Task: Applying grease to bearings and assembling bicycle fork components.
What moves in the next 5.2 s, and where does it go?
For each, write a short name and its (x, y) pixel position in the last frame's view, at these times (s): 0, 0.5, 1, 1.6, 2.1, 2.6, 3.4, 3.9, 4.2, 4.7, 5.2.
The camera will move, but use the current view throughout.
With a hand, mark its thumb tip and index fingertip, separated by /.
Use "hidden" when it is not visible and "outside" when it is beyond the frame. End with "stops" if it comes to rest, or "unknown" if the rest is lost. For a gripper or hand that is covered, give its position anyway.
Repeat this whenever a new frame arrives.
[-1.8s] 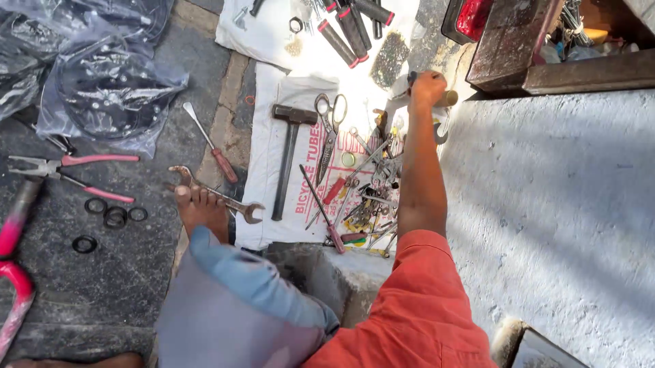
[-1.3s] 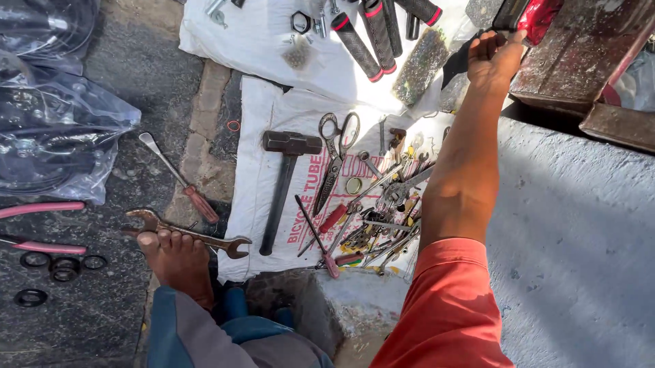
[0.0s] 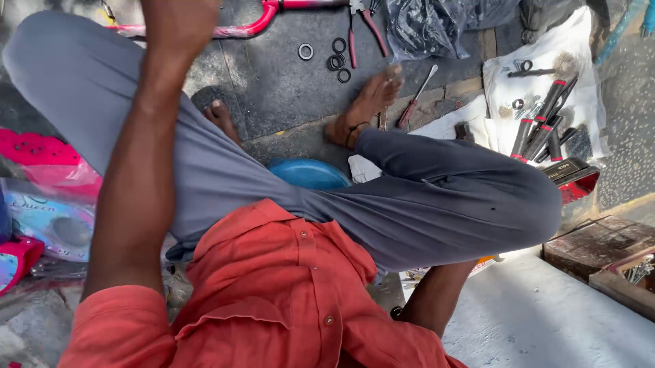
black tub of red grease: (571, 181) (573, 83) outside (335, 4) (348, 16) outside (272, 49) (252, 41) stops
pink bicycle fork: (264, 14) (264, 14) (264, 14) (264, 14) (264, 14) (221, 43) (231, 18) outside (218, 12) (220, 14) (214, 9)
left hand: (252, 1)/(248, 16) (286, 22)/(276, 22) (335, 74)/(331, 44) (252, 84)/(239, 63) (283, 101)/(289, 77) (263, 21)/(268, 12) (220, 39)/(213, 22) (219, 27)/(210, 13) (216, 36)/(210, 21) (217, 35)/(209, 24) (212, 33)/(203, 18)
right hand: (555, 206)/(534, 202) (571, 124)/(548, 131) (347, 9)/(335, 7) (357, 12)/(353, 24) (366, 29)/(361, 36) (344, 16)/(338, 24) (308, 42)/(319, 45) (242, 16)/outside (232, 13)/outside (237, 20)/outside outside

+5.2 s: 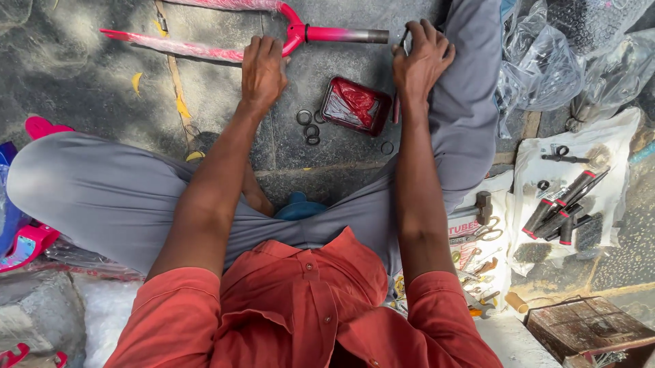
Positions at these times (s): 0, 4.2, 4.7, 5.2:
pink bicycle fork: (290, 31) hidden hidden (277, 152)
right hand: (396, 47)/(410, 24) (363, 144)/(370, 119) (361, 133)/(361, 123) (390, 177)/(383, 134)

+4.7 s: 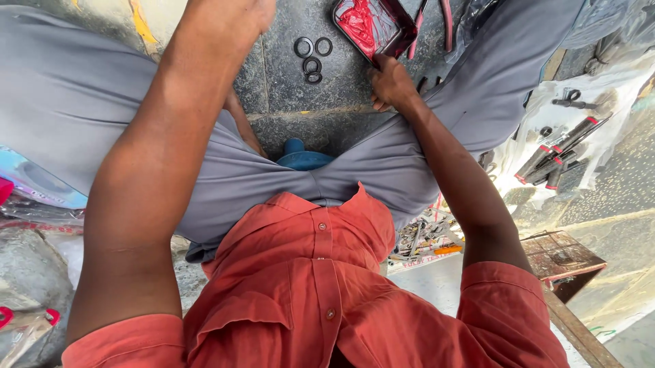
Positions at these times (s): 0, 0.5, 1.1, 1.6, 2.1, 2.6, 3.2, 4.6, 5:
dark metal bearing ring: hidden hidden (418, 217) (430, 236) (424, 238) (426, 238) (435, 248) (425, 241) (443, 254)
right hand: (371, 70)/(370, 56) (435, 144)/(426, 81) (424, 312)/(435, 227) (403, 312)/(445, 278) (405, 309)/(442, 237) (395, 311)/(431, 253) (430, 329)/(503, 221) (385, 283)/(487, 248) (422, 330)/(460, 238)

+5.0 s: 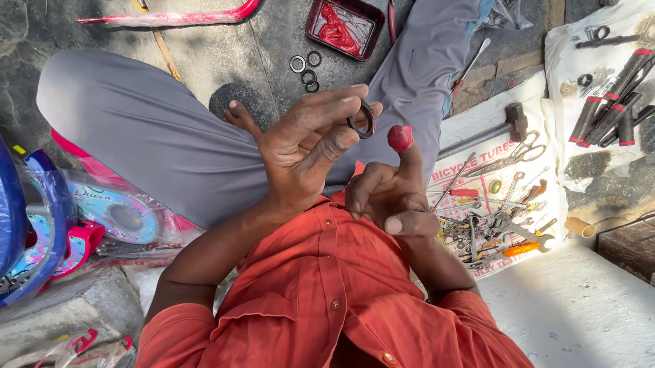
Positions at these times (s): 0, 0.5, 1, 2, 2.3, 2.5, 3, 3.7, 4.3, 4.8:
dark metal bearing ring: (360, 118) (364, 125) (362, 126) (366, 124) (375, 135) (361, 119) (365, 120) (373, 128) (371, 131) (360, 121)
left hand: (347, 138)/(348, 111) (353, 145)/(355, 114) (350, 146)/(353, 122) (351, 140)/(353, 120) (361, 148)/(367, 124) (353, 140)/(352, 121) (353, 136)/(356, 118) (354, 140)/(361, 122) (357, 145)/(362, 118) (349, 140)/(352, 119)
right hand: (393, 226)/(400, 124) (387, 220)/(403, 131) (365, 209)/(426, 125) (351, 222)/(386, 152) (374, 211)/(444, 128) (389, 235)/(431, 137) (358, 219)/(422, 157) (377, 227)/(395, 128) (365, 223)/(431, 140) (349, 208)/(398, 149)

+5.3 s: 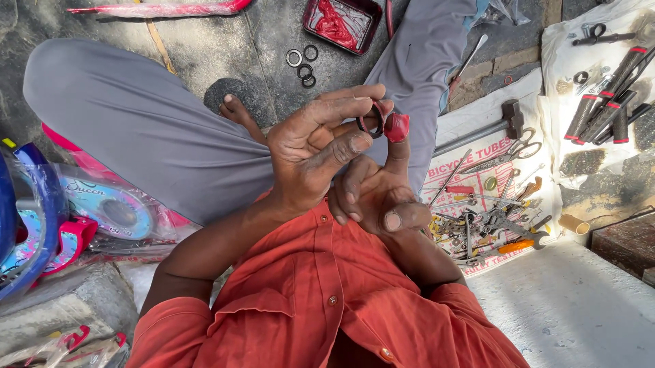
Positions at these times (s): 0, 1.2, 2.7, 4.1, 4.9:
dark metal bearing ring: (370, 121) (364, 107) (253, 25) (268, 57) (268, 57)
bunch of black bearing rings: (306, 75) (306, 75) (306, 75) (326, 57) (325, 47)
left hand: (362, 138)/(364, 111) (352, 128)/(352, 102) (273, 20)/(264, 13) (308, 78)/(308, 65) (307, 55)/(303, 56)
right hand: (387, 224)/(400, 118) (364, 203)/(439, 137) (402, 35)/outside (364, 38)/outside (368, 38)/outside

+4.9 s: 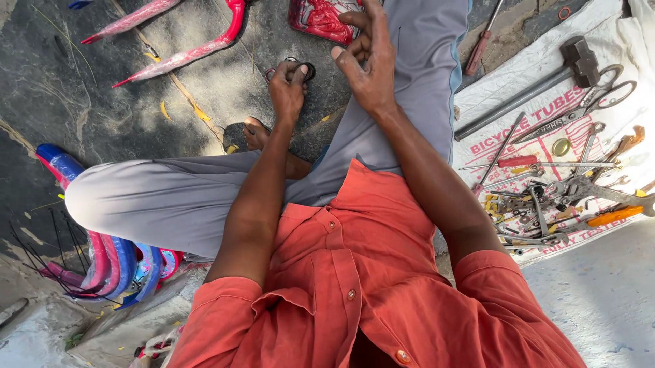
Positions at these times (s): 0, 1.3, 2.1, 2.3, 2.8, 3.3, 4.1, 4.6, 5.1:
black bearing ring: hidden hidden (242, 165) (237, 166) (288, 173) (278, 163) (282, 148) (274, 150) (281, 153)
bunch of black bearing rings: (301, 73) hidden (200, 207) (200, 199) (204, 185) (247, 195) (232, 174) (228, 178) (235, 179)
left hand: (304, 68)/(301, 69) (294, 76)/(288, 60) (198, 120)/(244, 124) (193, 119)/(241, 117) (198, 124)/(241, 143) (251, 163)/(275, 151) (273, 157)/(272, 142) (269, 161)/(262, 137) (277, 161)/(272, 152)
right hand: (339, 52)/outside (335, 60)/(357, 2) (298, 169)/(285, 136) (283, 160)/(254, 118) (289, 175)/(319, 138) (296, 154)/(288, 103) (310, 234)/(354, 140) (331, 249)/(356, 148) (323, 236)/(335, 155)

